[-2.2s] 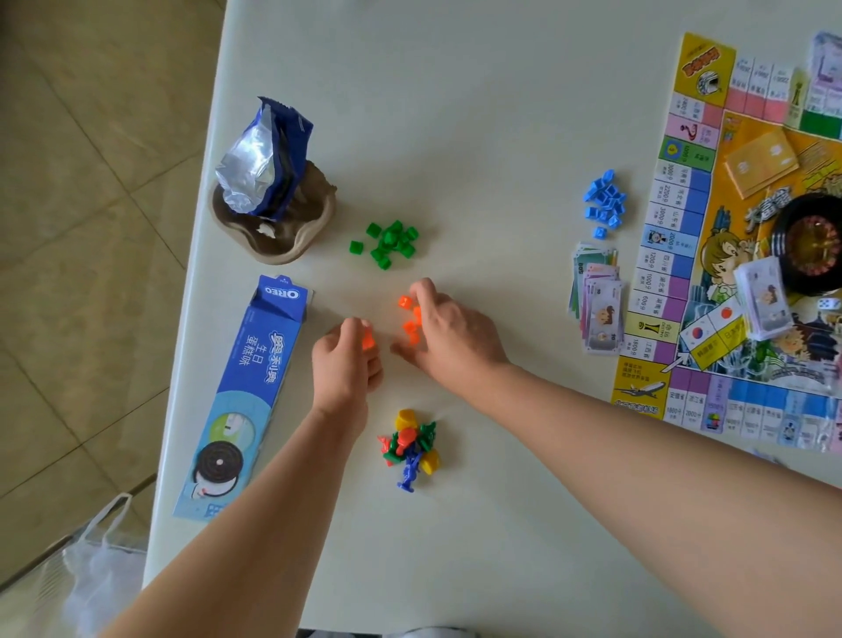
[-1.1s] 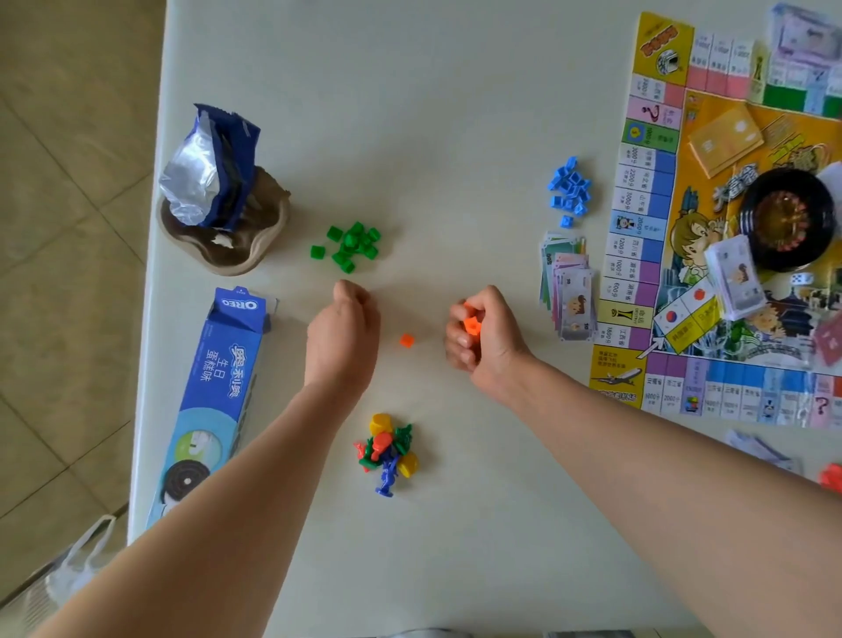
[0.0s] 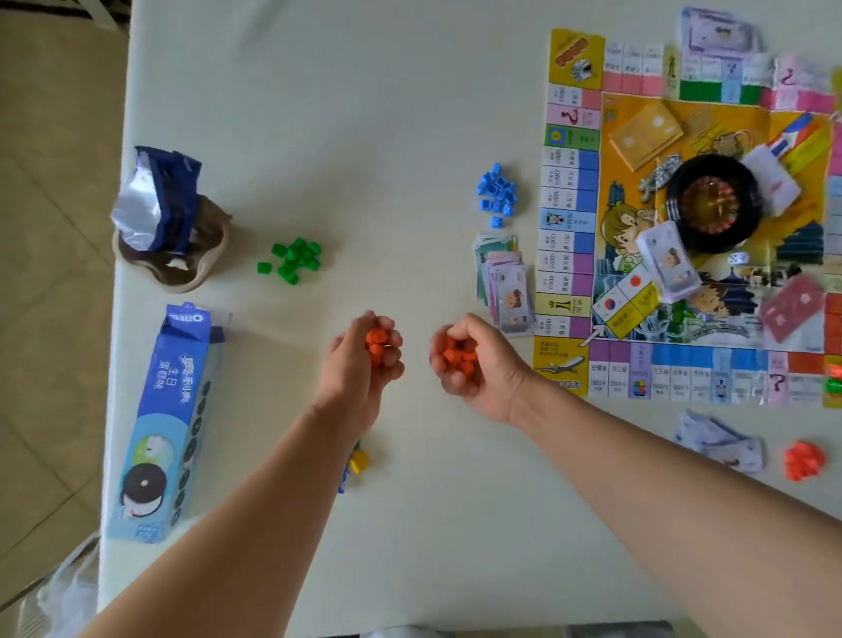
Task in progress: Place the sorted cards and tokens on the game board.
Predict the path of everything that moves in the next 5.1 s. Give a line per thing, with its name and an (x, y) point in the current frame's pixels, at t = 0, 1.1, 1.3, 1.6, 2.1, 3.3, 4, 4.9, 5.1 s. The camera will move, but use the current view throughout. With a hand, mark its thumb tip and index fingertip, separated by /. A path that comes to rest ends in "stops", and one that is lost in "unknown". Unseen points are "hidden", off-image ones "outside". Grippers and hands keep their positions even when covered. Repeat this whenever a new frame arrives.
bunch of small orange tokens: (418, 351) outside outside outside outside outside outside hidden hidden
left hand: (377, 314)/(388, 329) outside outside outside outside outside (625, 357)/(647, 358) (293, 317)/(258, 269) (296, 285)/(251, 235)
right hand: (446, 338)/(436, 350) outside outside outside outside outside (679, 357)/(663, 349) (366, 303)/(357, 265) (319, 272)/(289, 211)

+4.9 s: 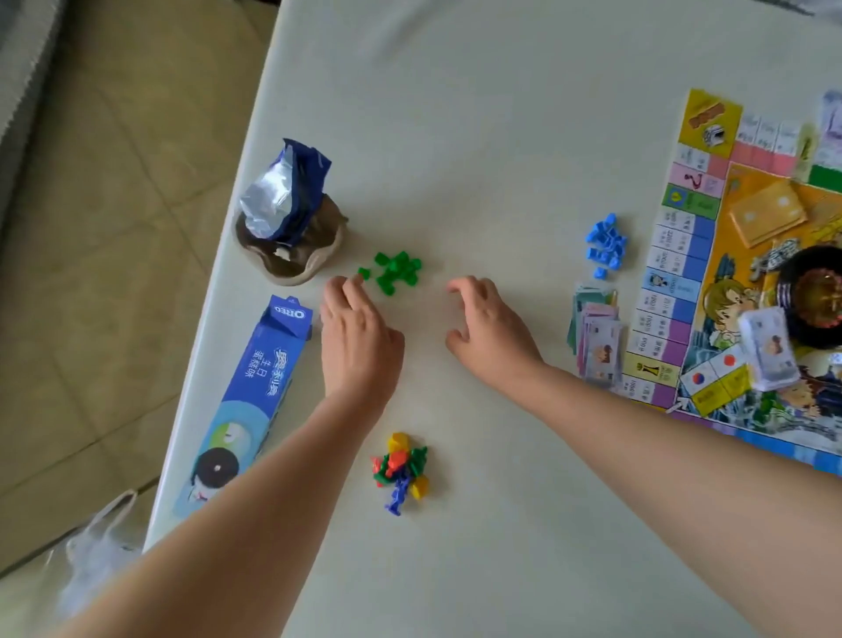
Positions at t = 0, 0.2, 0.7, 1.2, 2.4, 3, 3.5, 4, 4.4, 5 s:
bunch of small green tokens: (395, 271) (395, 271) (411, 275) (424, 280) (408, 273) (425, 264) (482, 287) (476, 310) (699, 326) outside
left hand: (379, 328)/(354, 275) (385, 296)/(352, 239) (383, 290)/(384, 272) (370, 277)/(372, 277) (372, 301)/(370, 329) (366, 306)/(373, 329) (384, 246)/(373, 293) (422, 286)/(444, 300) (652, 300)/(675, 305) outside
right hand: (454, 329)/(450, 288) (412, 289)/(396, 223) (418, 278)/(419, 257) (470, 275)/(467, 265) (389, 280)/(415, 242) (413, 267)/(418, 263) (471, 272)/(470, 276) (512, 291)/(503, 300) (743, 284)/(737, 314) outside

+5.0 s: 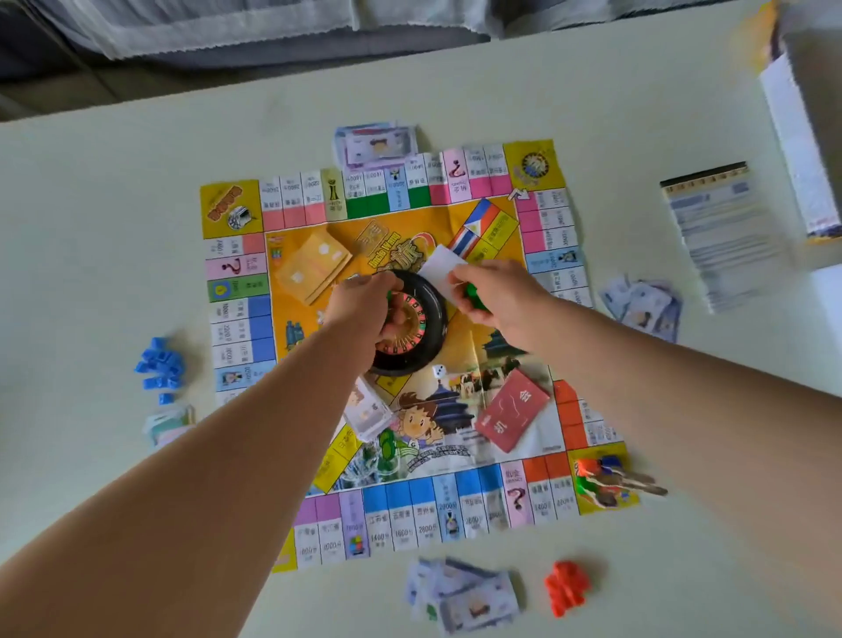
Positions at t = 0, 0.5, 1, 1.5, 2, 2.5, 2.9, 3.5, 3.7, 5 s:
bunch of small green tokens: (471, 297) (464, 146) (461, 124) (465, 128) stops
left hand: (391, 281)/(401, 289) (444, 146)/(450, 148) (439, 127)/(447, 114) (449, 132)/(450, 104) (446, 139)/(445, 107) (444, 141)/(445, 110) (448, 143)/(450, 106) (359, 264)/(366, 262) (305, 389)/(313, 379) outside
right hand: (454, 275)/(451, 285) (476, 129)/(470, 141) (470, 123)/(465, 118) (468, 139)/(469, 116) (481, 136)/(493, 106) (490, 139)/(496, 109) (468, 141)/(472, 110) (386, 253)/(372, 251) (317, 368)/(307, 368) outside

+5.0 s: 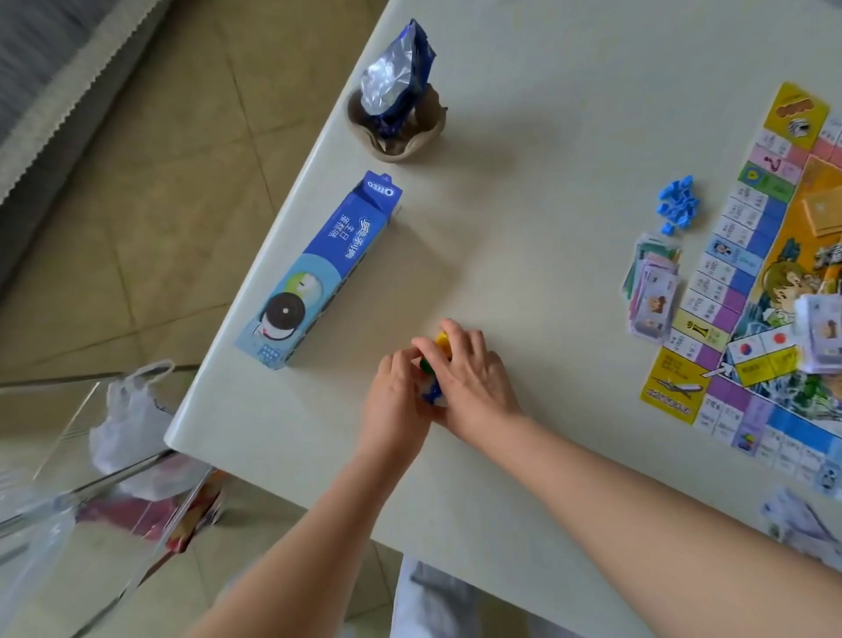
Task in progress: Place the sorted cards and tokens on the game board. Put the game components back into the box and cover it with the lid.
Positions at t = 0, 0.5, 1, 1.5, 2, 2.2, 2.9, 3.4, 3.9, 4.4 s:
bunch of multicolored pawns: (433, 367) (466, 383) (569, 397) (627, 435) outside outside outside outside outside outside
left hand: (417, 397)/(423, 353) (435, 395)/(436, 354) (444, 388)/(448, 390) (474, 405)/(466, 398) (599, 432)/(605, 429) (710, 472)/(721, 460) outside outside outside outside
right hand: (423, 398)/(418, 337) (469, 377)/(465, 363) (536, 380)/(540, 370) (568, 404)/(572, 396) (725, 452)/(713, 434) (810, 496)/(799, 480) outside outside outside outside

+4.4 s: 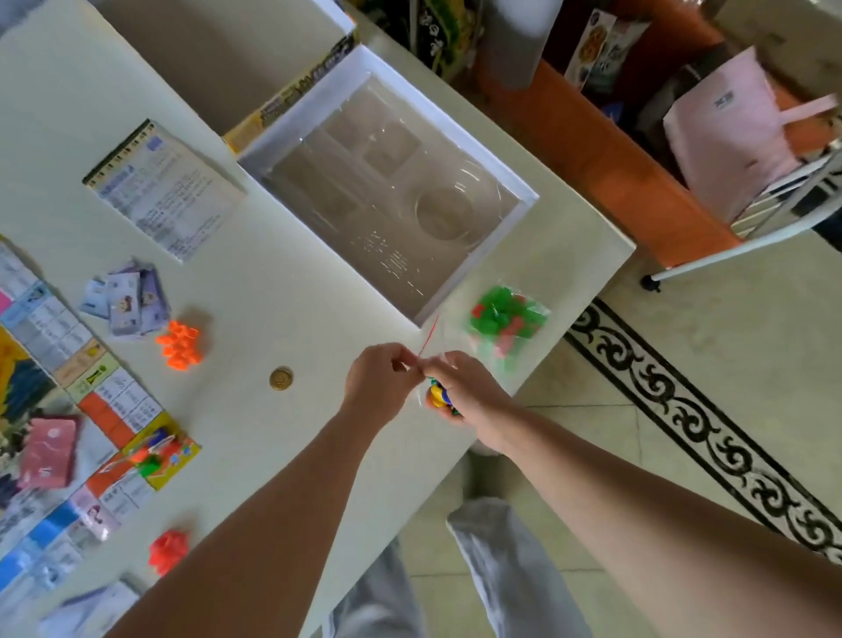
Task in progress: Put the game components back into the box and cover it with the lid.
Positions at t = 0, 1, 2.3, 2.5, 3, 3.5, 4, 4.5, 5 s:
bunch of multicolored pawns: (442, 397) (345, 474) (179, 532) (162, 583) (138, 606) (165, 566) (207, 527) (292, 417) (402, 252)
clear zip bag with red seal: (445, 358) (348, 418) (238, 451) (210, 459) (175, 457) (204, 439) (244, 433) (324, 382) (412, 283)
left hand: (428, 364)/(418, 372) (313, 466)/(304, 450) (131, 518)/(145, 473) (234, 544)/(140, 489) (112, 503)/(154, 491) (172, 504)/(192, 514) (206, 482)/(224, 479) (266, 366)/(283, 386) (380, 255)/(369, 242)
right hand: (418, 364)/(422, 368) (331, 423)/(327, 440) (250, 464)/(263, 457) (195, 473)/(199, 474) (210, 498)/(220, 459) (185, 476)/(226, 494) (207, 471)/(232, 460) (307, 391)/(307, 377) (400, 263)/(405, 279)

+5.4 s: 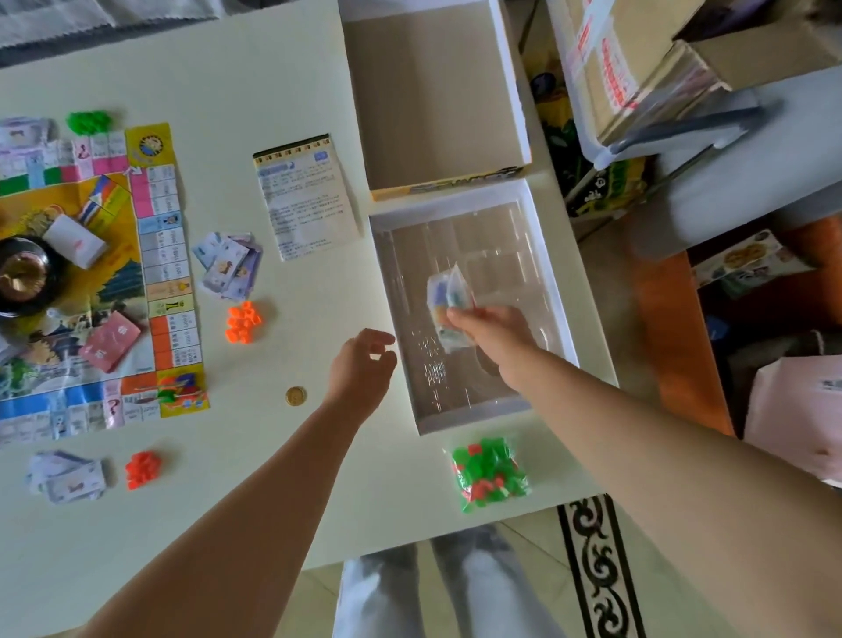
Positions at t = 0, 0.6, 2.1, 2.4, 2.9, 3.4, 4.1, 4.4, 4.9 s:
bunch of multicolored pawns: (449, 309) (420, 263) (418, 271) hidden hidden hidden hidden hidden hidden
clear zip bag with red seal: (450, 308) (417, 257) (414, 238) (414, 238) (414, 238) (414, 238) (414, 238) (414, 238) hidden
bag of green and red pieces: (487, 472) (487, 472) (464, 342) (422, 264) (420, 261) (428, 263) stops
printed instruction sheet: (305, 197) (305, 197) (305, 197) (305, 197) (305, 197) (305, 197) (298, 197) (303, 224) (333, 292)
left hand: (387, 350)/(394, 337) (408, 315)/(418, 262) (389, 393)/(394, 356) (384, 331)/(378, 289) (406, 313)/(402, 261) (279, 312)/(287, 295) (285, 230)/(288, 225) (274, 260)/(285, 248) (290, 402)/(287, 388)
right hand: (446, 313)/(454, 320) (438, 288)/(430, 275) (468, 352)/(472, 341) (420, 269)/(447, 247) (427, 283)/(422, 247) (332, 288)/(324, 264) (321, 242)/(332, 217) (321, 225)/(341, 224) (348, 294)/(354, 288)

